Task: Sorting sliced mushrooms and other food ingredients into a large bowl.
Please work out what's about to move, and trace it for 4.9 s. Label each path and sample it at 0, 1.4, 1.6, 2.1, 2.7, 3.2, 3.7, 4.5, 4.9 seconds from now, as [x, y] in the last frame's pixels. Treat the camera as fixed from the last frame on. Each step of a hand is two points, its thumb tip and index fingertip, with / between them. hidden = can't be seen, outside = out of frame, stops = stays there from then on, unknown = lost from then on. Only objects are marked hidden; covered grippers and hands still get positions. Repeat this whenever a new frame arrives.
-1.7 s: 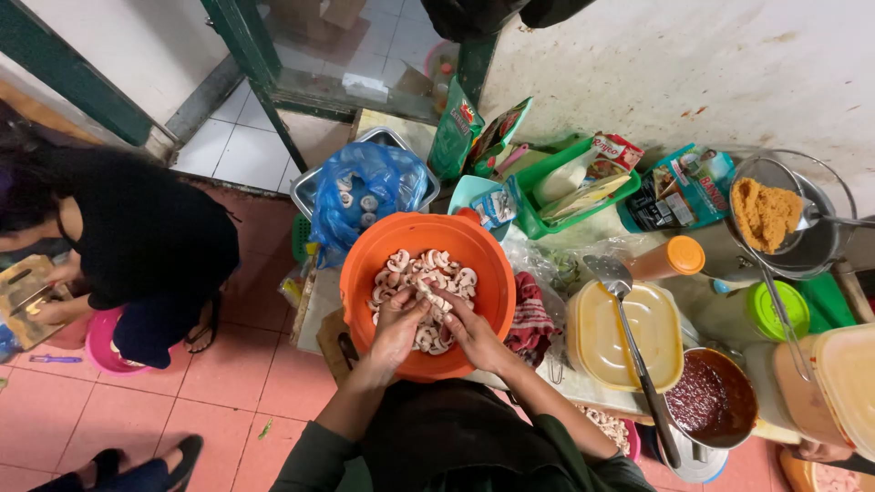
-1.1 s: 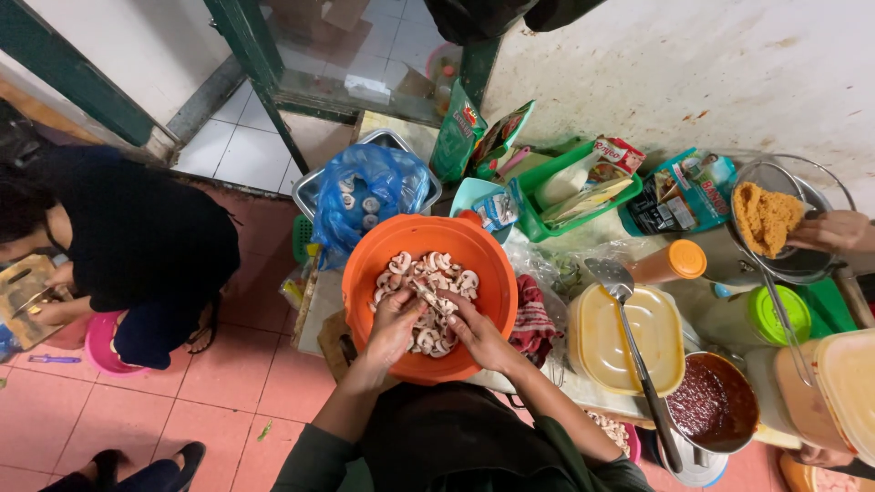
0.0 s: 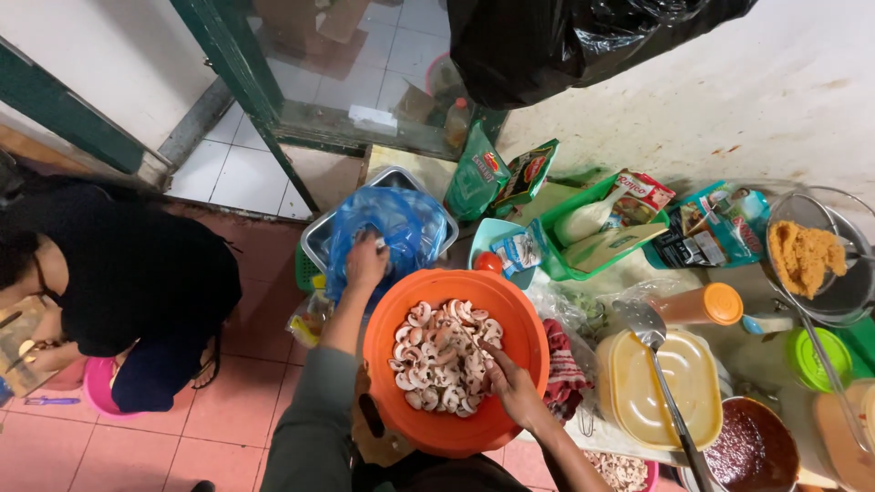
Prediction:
white button mushroom: [379, 243] [456, 378] [451, 376] [456, 375] hidden hidden hidden hidden hidden
white button mushroom: hidden hidden hidden hidden hidden [388, 284] [452, 370] [459, 382] [450, 370]
left hand: [384, 249]/[375, 239] [462, 389]/[458, 361] [458, 384]/[450, 360] [461, 394]/[456, 364] [388, 261]/[398, 253] [401, 300]/[392, 271] [461, 388]/[457, 368] [461, 394]/[460, 375] [455, 388]/[452, 365]
right hand: [490, 364]/[481, 345] [488, 392]/[475, 369] [481, 412]/[465, 381] [490, 384]/[480, 362] [493, 380]/[487, 359] [486, 376]/[472, 352] [473, 399]/[460, 372] [479, 400]/[469, 381] [482, 409]/[465, 381]

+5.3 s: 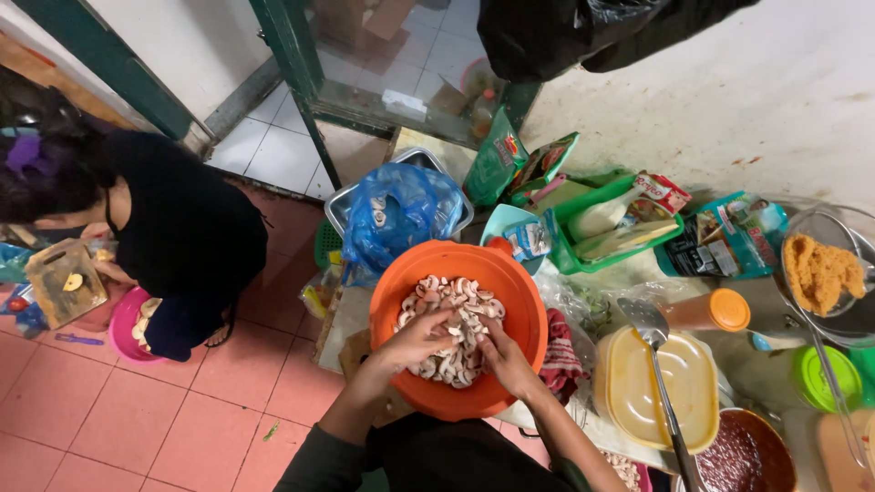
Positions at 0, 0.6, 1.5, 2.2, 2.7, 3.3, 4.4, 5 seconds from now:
small kitchen knife with red handle: [472, 324] [461, 316] [442, 302] [470, 317] [476, 313] [458, 326] [455, 286] [471, 318]
white button mushroom: hidden hidden [435, 300] [449, 314] [457, 319] [450, 327] hidden hidden
white button mushroom: hidden hidden hidden hidden hidden hidden [402, 260] [455, 318]
left hand: [457, 342]/[453, 316] [400, 217]/[401, 215] [439, 318]/[431, 290] [456, 329]/[452, 308] [466, 337]/[460, 312] [456, 342]/[461, 327] [406, 273]/[402, 250] [459, 331]/[455, 312]
right hand: [483, 337]/[475, 319] [482, 318]/[478, 305] [457, 326]/[448, 294] [483, 335]/[480, 304] [484, 331]/[474, 320] [471, 338]/[465, 322] [464, 305]/[455, 278] [487, 332]/[475, 315]

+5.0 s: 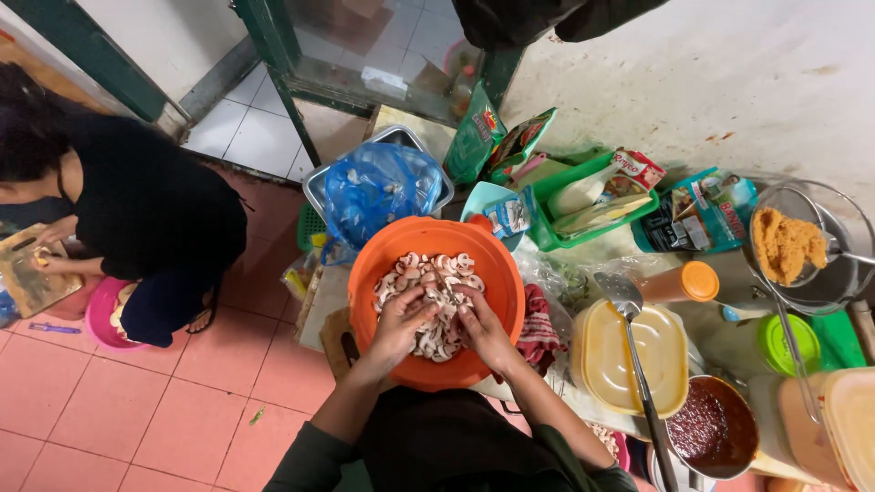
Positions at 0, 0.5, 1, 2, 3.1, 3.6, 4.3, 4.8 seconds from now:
small kitchen knife with red handle: [448, 292] [451, 305] [448, 300] [436, 276] [450, 301] [443, 323] [392, 345] [374, 353]
handful of white mushrooms: hidden hidden hidden hidden hidden [298, 228] [319, 397] [360, 353]
left hand: [437, 307]/[433, 288] [443, 319]/[438, 298] [445, 329]/[437, 289] [335, 209]/[341, 182] [345, 201]/[346, 202] [300, 235]/[288, 220] [310, 383]/[325, 385] [361, 348]/[363, 343]
right hand: [465, 306]/[452, 290] [460, 319]/[447, 301] [458, 316]/[450, 302] [444, 291]/[439, 279] [461, 312]/[455, 303] [453, 341]/[446, 327] [358, 420]/[363, 409] [380, 369]/[384, 354]

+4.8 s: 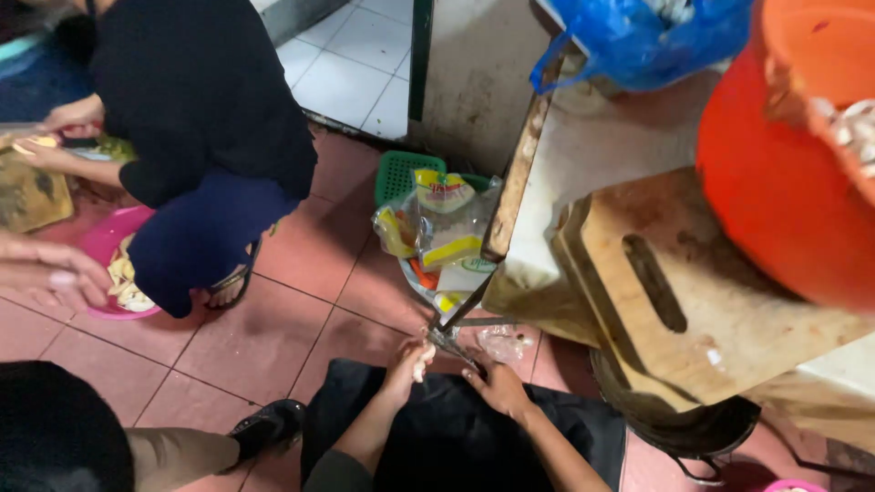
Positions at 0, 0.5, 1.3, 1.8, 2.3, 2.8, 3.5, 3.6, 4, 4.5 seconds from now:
small kitchen knife with red handle: [454, 350] [461, 321] [466, 339] [492, 315] [493, 309] [525, 332] [503, 317] [505, 326] [471, 340] [452, 332]
handful of white mushrooms: [422, 358] [414, 339] [415, 340] [417, 339] [415, 342] [419, 344] [400, 337] [404, 336] [404, 328] [436, 330]
left hand: [423, 349]/[425, 343] [413, 322]/[409, 311] [422, 323]/[418, 318] [424, 326]/[419, 318] [425, 329]/[419, 320] [427, 332]/[422, 322] [403, 335]/[394, 320] [412, 335]/[397, 326] [412, 330]/[401, 315] [452, 342]/[431, 315]
right hand: [468, 375]/[469, 352] [469, 342]/[473, 325] [475, 354]/[476, 339] [485, 297]/[487, 310] [502, 320]/[510, 324] [504, 320]/[491, 297] [514, 333]/[508, 314] [520, 348]/[509, 326] [480, 354]/[475, 343] [472, 354]/[457, 316]

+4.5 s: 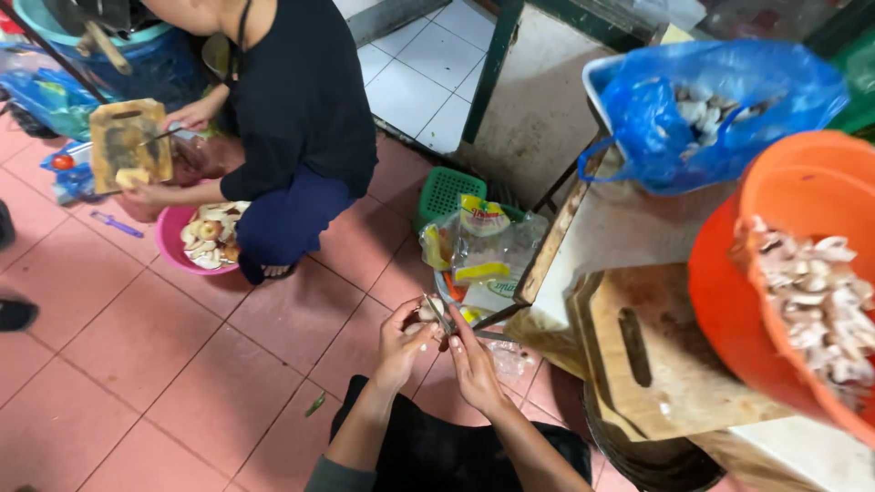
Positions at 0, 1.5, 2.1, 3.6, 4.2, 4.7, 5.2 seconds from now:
small kitchen knife with red handle: [442, 318] [819, 206] [817, 196] [827, 163] [787, 193] [758, 185] [749, 205]
handful of white mushrooms: [429, 313] [730, 220] [726, 204] [688, 193] [700, 198] [700, 208] [707, 222]
left hand: [440, 326]/[428, 299] [742, 236]/[712, 212] [744, 221]/[710, 201] [706, 217]/[688, 184] [722, 203]/[688, 183] [729, 228]/[695, 192] [727, 258]/[682, 210]
right hand: [454, 340]/[448, 306] [860, 251]/[809, 209] [849, 218]/[797, 189] [874, 216]/[826, 152] [828, 225]/[788, 177] [802, 220]/[752, 196] [792, 223]/[742, 207]

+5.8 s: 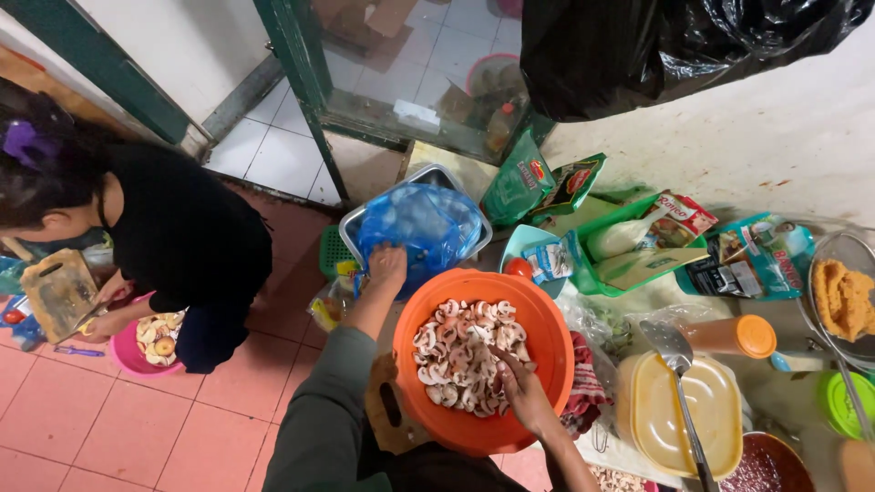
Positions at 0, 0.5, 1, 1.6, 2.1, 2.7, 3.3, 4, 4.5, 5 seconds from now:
small kitchen knife with red handle: [491, 347] [484, 346] [477, 372] [476, 383] [471, 379] [483, 369] [475, 367] [503, 350] [502, 340] [497, 345]
white button mushroom: hidden [372, 274] [454, 351] [470, 378] [450, 363] [454, 363] [452, 362] hidden hidden hidden
left hand: [398, 254]/[396, 251] [372, 276]/[366, 263] [466, 370]/[456, 343] [463, 379]/[462, 371] [455, 368]/[450, 346] [459, 379]/[452, 352] [461, 371]/[455, 348] [415, 289]/[421, 276] [417, 263]/[418, 261] [424, 247]/[413, 243]
right hand: [501, 365]/[493, 350] [497, 362]/[486, 341] [487, 401]/[475, 362] [478, 400]/[469, 373] [487, 406]/[475, 369] [493, 391]/[485, 359] [492, 390]/[480, 360] [514, 369]/[507, 346] [508, 357]/[502, 336] [508, 361]/[502, 340]

